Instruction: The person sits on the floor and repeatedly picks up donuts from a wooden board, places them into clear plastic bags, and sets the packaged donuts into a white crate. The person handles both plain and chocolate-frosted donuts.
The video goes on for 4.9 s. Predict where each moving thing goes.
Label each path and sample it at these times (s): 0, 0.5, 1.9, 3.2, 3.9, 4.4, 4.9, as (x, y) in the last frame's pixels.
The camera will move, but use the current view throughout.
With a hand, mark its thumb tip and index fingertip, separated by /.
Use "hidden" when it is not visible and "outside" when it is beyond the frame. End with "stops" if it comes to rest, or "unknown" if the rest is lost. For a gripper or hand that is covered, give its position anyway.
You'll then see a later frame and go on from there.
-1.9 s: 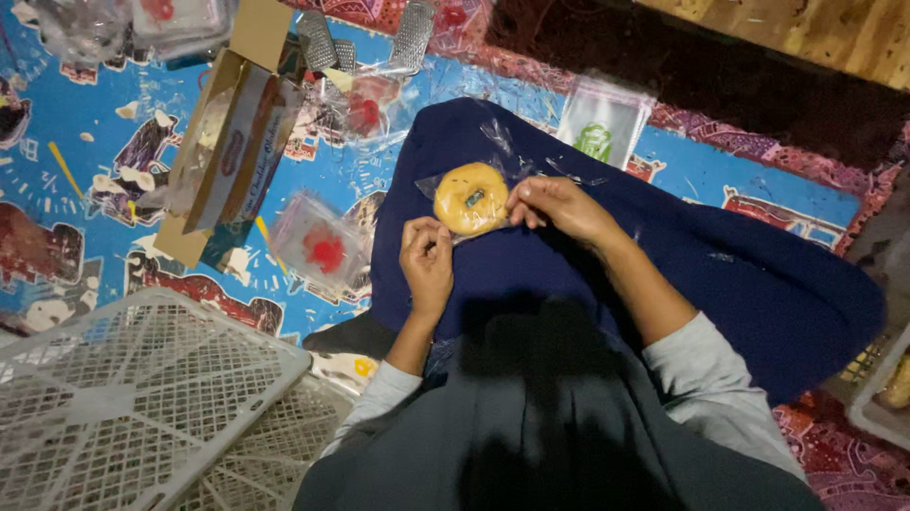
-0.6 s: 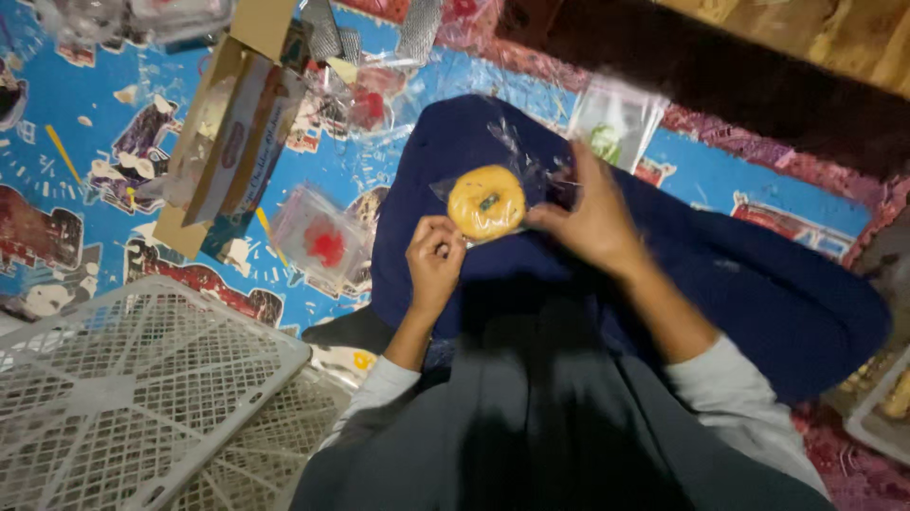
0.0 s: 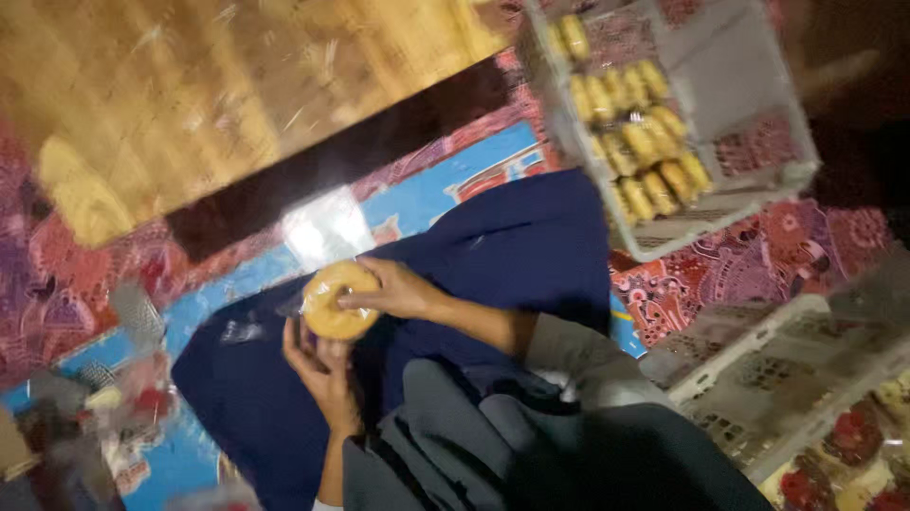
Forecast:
plain donut in clear wrapper: (340, 299) (603, 69) (593, 29) (593, 29) (593, 29) (593, 29) hidden
stack of green-printed plastic bags: (327, 227) (327, 227) (327, 227) (282, 228) (410, 196) (661, 128) hidden
left hand: (335, 344)/(296, 327) (400, 263)/(400, 248) (312, 269)/(296, 274) (293, 268)/(269, 262) (210, 403)/(202, 406) (224, 391)/(199, 426) outside
right hand: (345, 304)/(345, 281) (607, 74)/(614, 56) (528, 100)/(520, 92) (303, 241)/(294, 240) (452, 196)/(451, 193) (675, 157)/(680, 154) (468, 287)/(440, 254)

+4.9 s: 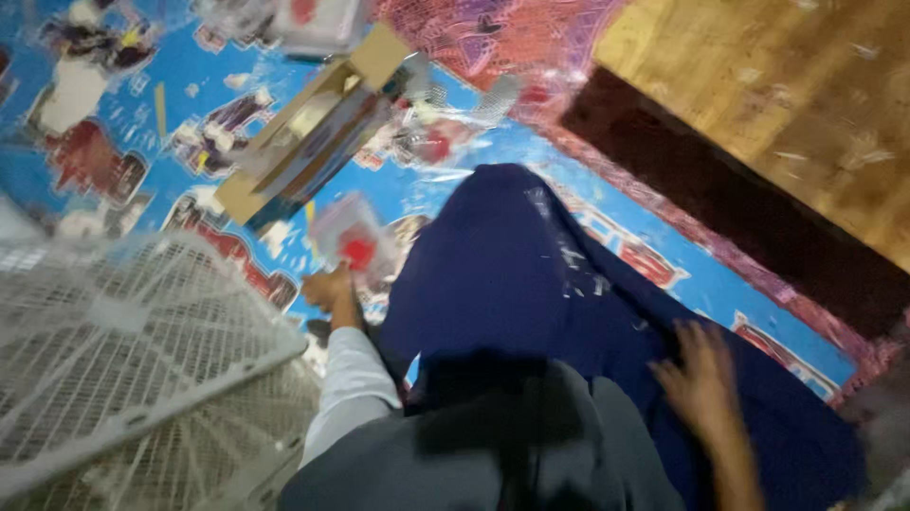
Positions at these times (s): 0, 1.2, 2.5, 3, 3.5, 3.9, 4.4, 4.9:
stack of red-printed plastic bags: (353, 241) (462, 235) (419, 156) (408, 143) (492, 213) (522, 188) (483, 229) (467, 241)
crumpled clear plastic bag: (235, 17) hidden (232, 16) outside (427, 122) (496, 168) (475, 219) (461, 228)
left hand: (345, 262)/(299, 281) (457, 265)/(442, 243) (243, 65)/(236, 59) (247, 23)/(246, 6) (463, 195)/(472, 170) (507, 231)/(511, 218) (444, 199)/(411, 190) (448, 191)/(447, 190)
right hand: (661, 370)/(684, 330) (469, 262)/(468, 197) (416, 153)/(415, 170) (409, 129)/(402, 138) (514, 199)/(513, 206) (547, 206)/(548, 197) (522, 221)/(520, 237) (509, 223)/(513, 231)

